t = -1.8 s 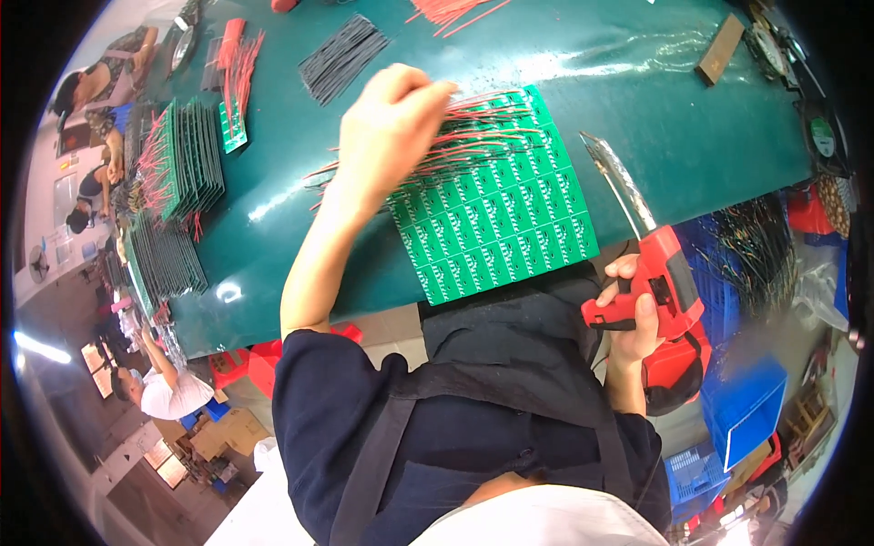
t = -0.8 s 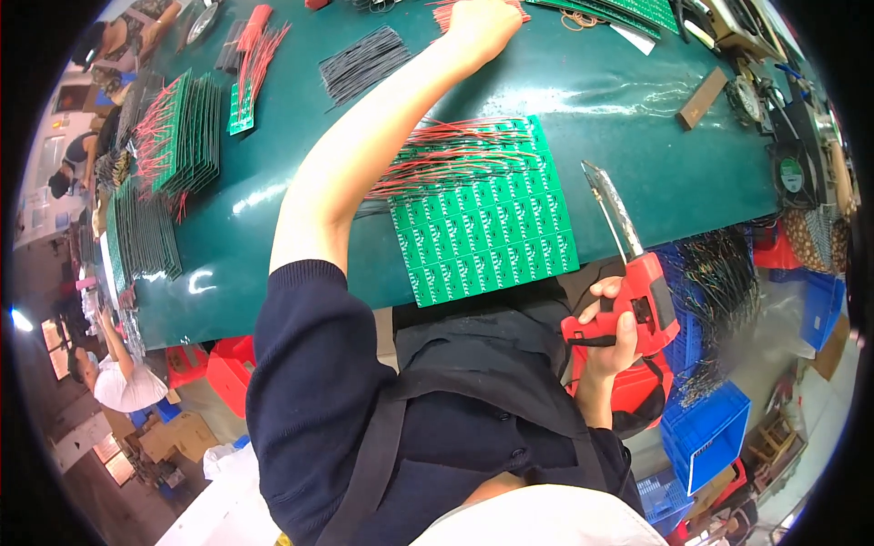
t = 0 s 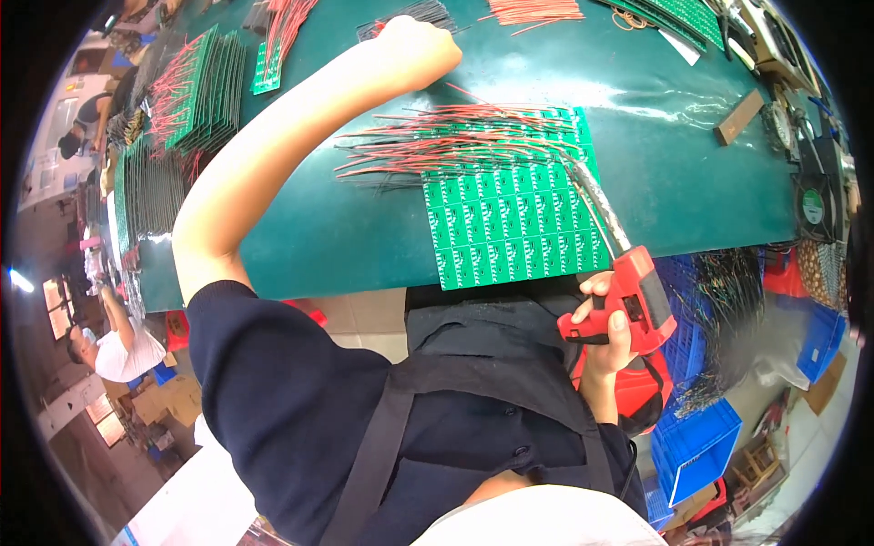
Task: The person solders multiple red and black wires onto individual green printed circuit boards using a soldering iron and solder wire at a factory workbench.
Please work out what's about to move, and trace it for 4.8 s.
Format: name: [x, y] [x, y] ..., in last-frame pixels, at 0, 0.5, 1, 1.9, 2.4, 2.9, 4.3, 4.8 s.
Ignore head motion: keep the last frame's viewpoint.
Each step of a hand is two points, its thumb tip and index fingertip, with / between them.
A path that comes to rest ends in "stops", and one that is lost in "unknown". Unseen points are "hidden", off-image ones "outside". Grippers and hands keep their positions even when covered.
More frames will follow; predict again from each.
red soldering gun: [634, 276] [561, 274] [532, 272] [551, 273] [544, 276] [568, 272] [587, 272] [576, 276]
small bunch of red wires: [380, 26] [413, 194] [404, 193] [415, 188] [424, 185] [424, 185] [449, 184] [471, 177]
left hand: [416, 63]/[421, 62] [403, 206]/[405, 196] [403, 208]/[418, 193] [414, 207]/[430, 187] [418, 205]/[436, 187] [424, 201]/[436, 182] [440, 199]/[450, 184] [453, 198]/[470, 182]
right hand: [622, 312]/[608, 273] [552, 316]/[545, 269] [517, 311]/[517, 272] [537, 315]/[534, 272] [530, 313]/[531, 276] [555, 312]/[552, 266] [574, 309]/[563, 271] [562, 314]/[559, 281]

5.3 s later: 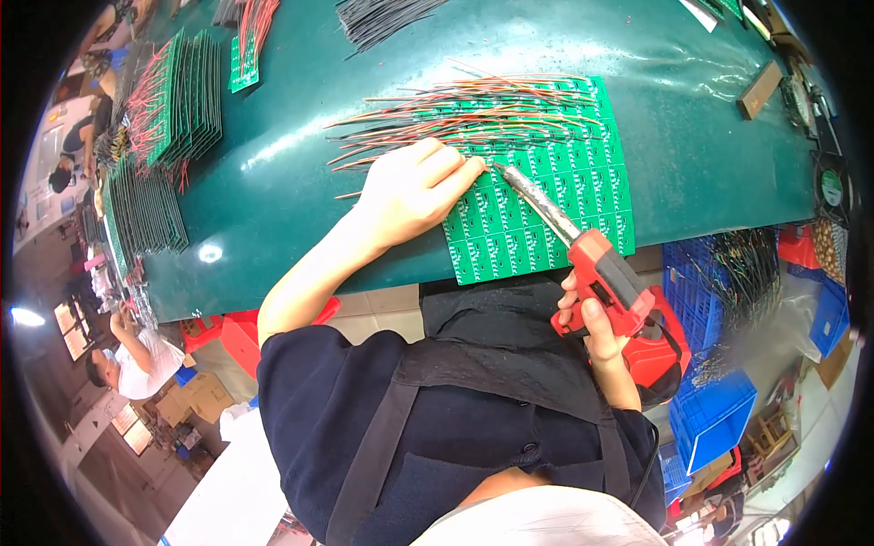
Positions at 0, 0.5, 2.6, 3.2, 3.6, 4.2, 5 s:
red soldering gun: [595, 262] [617, 261] [628, 260] [619, 259] [646, 260] [638, 262] [651, 262]
small bunch of red wires: [485, 167] [483, 168] [520, 163] [523, 163] [525, 163] [541, 155] [540, 155]
left hand: [456, 178]/[478, 163] [457, 175]/[474, 163] [498, 172]/[511, 160] [502, 170]/[517, 160] [502, 167]/[515, 159] [517, 162]/[537, 154] [518, 161]/[535, 153]
right hand: [581, 302]/[578, 265] [608, 304]/[590, 264] [616, 300]/[614, 256] [610, 296]/[602, 263] [633, 301]/[625, 254] [624, 300]/[622, 262] [640, 299]/[626, 258]

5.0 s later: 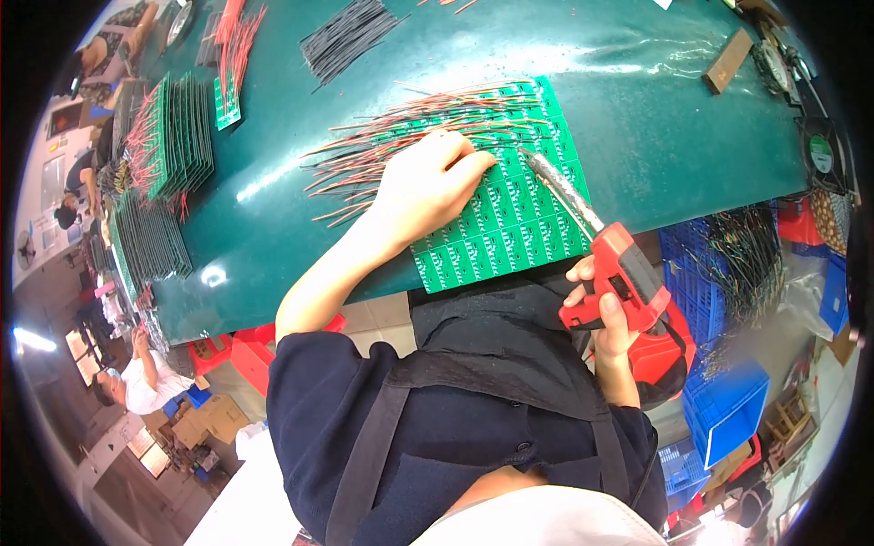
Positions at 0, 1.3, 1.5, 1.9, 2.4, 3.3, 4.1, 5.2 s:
red soldering gun: [619, 255] [628, 256] [633, 254] [628, 253] [643, 255] [639, 253] [660, 255] [739, 258]
small bunch of red wires: [494, 161] [519, 154] [519, 154] [538, 147] [538, 146] [562, 141] [386, 195] [386, 195]
left hand: [474, 170]/[488, 160] [493, 162]/[508, 152] [497, 161]/[508, 150] [515, 159]/[525, 148] [517, 157]/[523, 148] [535, 150]/[543, 139] [538, 153]/[539, 140] [319, 47]/[316, 39]
right hand: [608, 293]/[594, 254] [615, 294]/[609, 250] [620, 293]/[614, 248] [614, 289]/[611, 256] [630, 292]/[624, 248] [625, 288]/[618, 254] [647, 291]/[632, 255] [717, 312]/[718, 248]

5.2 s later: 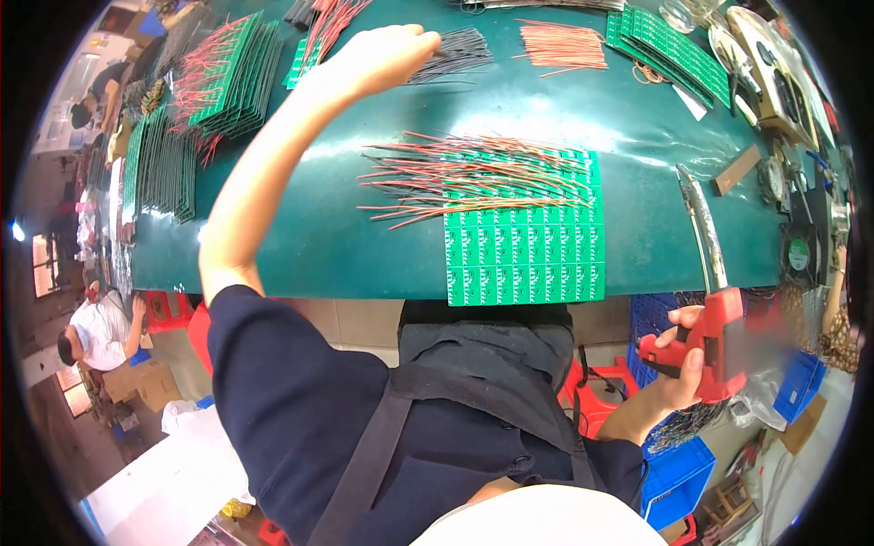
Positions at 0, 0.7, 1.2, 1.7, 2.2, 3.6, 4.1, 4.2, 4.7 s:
red soldering gun: [718, 317] [661, 305] [568, 300] [539, 301] [545, 301] [565, 306] stops
small bunch of black wires: [440, 57] [376, 65] [358, 196] [358, 191] [358, 188] [465, 216] [482, 214] stops
left hand: [425, 55]/[423, 47] [394, 103]/[396, 101] [416, 235]/[439, 219] [422, 227]/[442, 210] [420, 226]/[440, 212] [438, 224]/[458, 210] [449, 230]/[474, 214] stops
right hand: [698, 354]/[702, 310] [639, 343]/[639, 299] [563, 334]/[550, 300] [525, 334]/[524, 301] [529, 334]/[532, 290] [547, 341]/[549, 300] stops

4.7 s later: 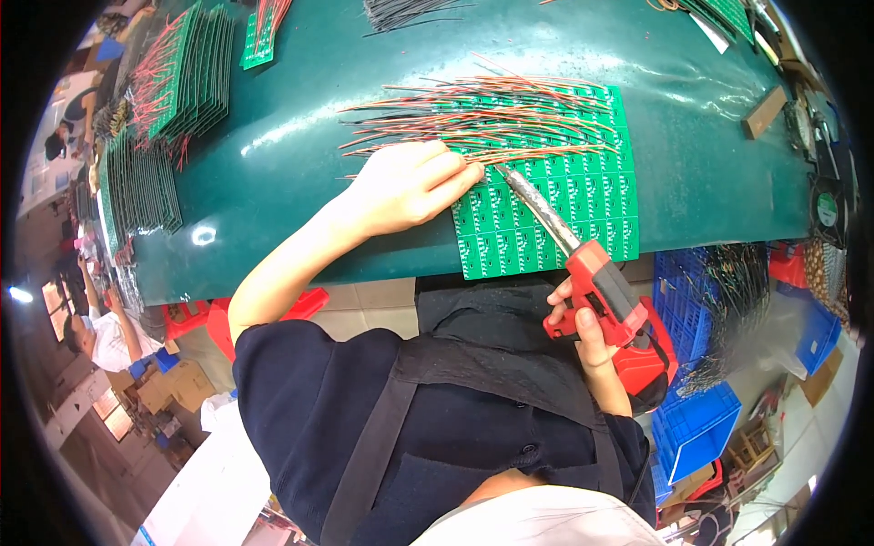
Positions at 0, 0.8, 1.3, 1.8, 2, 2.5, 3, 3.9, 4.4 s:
red soldering gun: [594, 273] [609, 272] [600, 271] [594, 272] [613, 275] [617, 275] [610, 273] [627, 275] [620, 271]
small bunch of black wires: [486, 169] [485, 172] [501, 168] [504, 167] [502, 167] [513, 179] [522, 166] [529, 175] [540, 162]
left hand: [449, 189]/[478, 168] [451, 189]/[477, 167] [465, 185]/[492, 167] [472, 181]/[492, 165] [471, 182]/[491, 166] [476, 195]/[503, 174] [488, 178]/[521, 164] [496, 187]/[527, 171] [508, 174]/[531, 160]
right hand: [574, 309]/[575, 263] [592, 312]/[590, 261] [585, 308]/[583, 270] [584, 306]/[574, 276] [601, 312]/[585, 274] [609, 312]/[594, 276] [598, 307]/[585, 275] [616, 310]/[601, 276] [604, 305]/[601, 276]

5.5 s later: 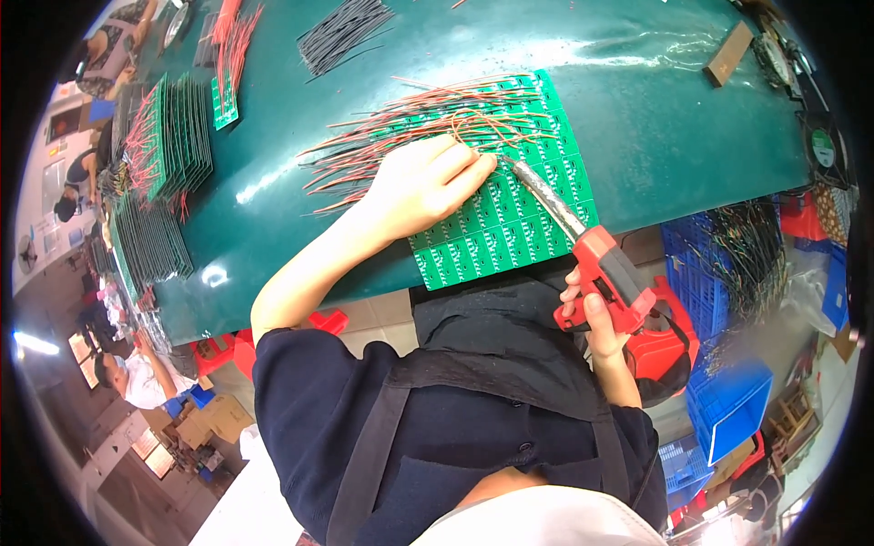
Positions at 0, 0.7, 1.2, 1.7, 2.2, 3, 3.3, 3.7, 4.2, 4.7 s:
red soldering gun: [601, 258] [623, 260] [612, 255] [633, 257] [629, 254] [611, 255] [630, 256] [635, 256] [628, 253] [628, 254]
small bunch of black wires: [497, 161] [501, 162] [513, 155] [515, 154] [533, 149] [513, 150] [514, 143] [517, 135] [532, 147] [533, 146]
left hand: [468, 179]/[487, 160] [475, 176]/[493, 158] [487, 170]/[507, 153] [489, 166]/[510, 152] [505, 161]/[527, 148] [505, 156]/[498, 147] unknown
right hand: [589, 296]/[582, 265] [610, 299]/[602, 256] [605, 291]/[594, 260] [619, 296]/[610, 255] [617, 292]/[608, 256] [603, 290]/[591, 266] [612, 297]/[612, 250] [619, 295]/[616, 250] [619, 290]/[607, 255] [611, 294]/[608, 258]

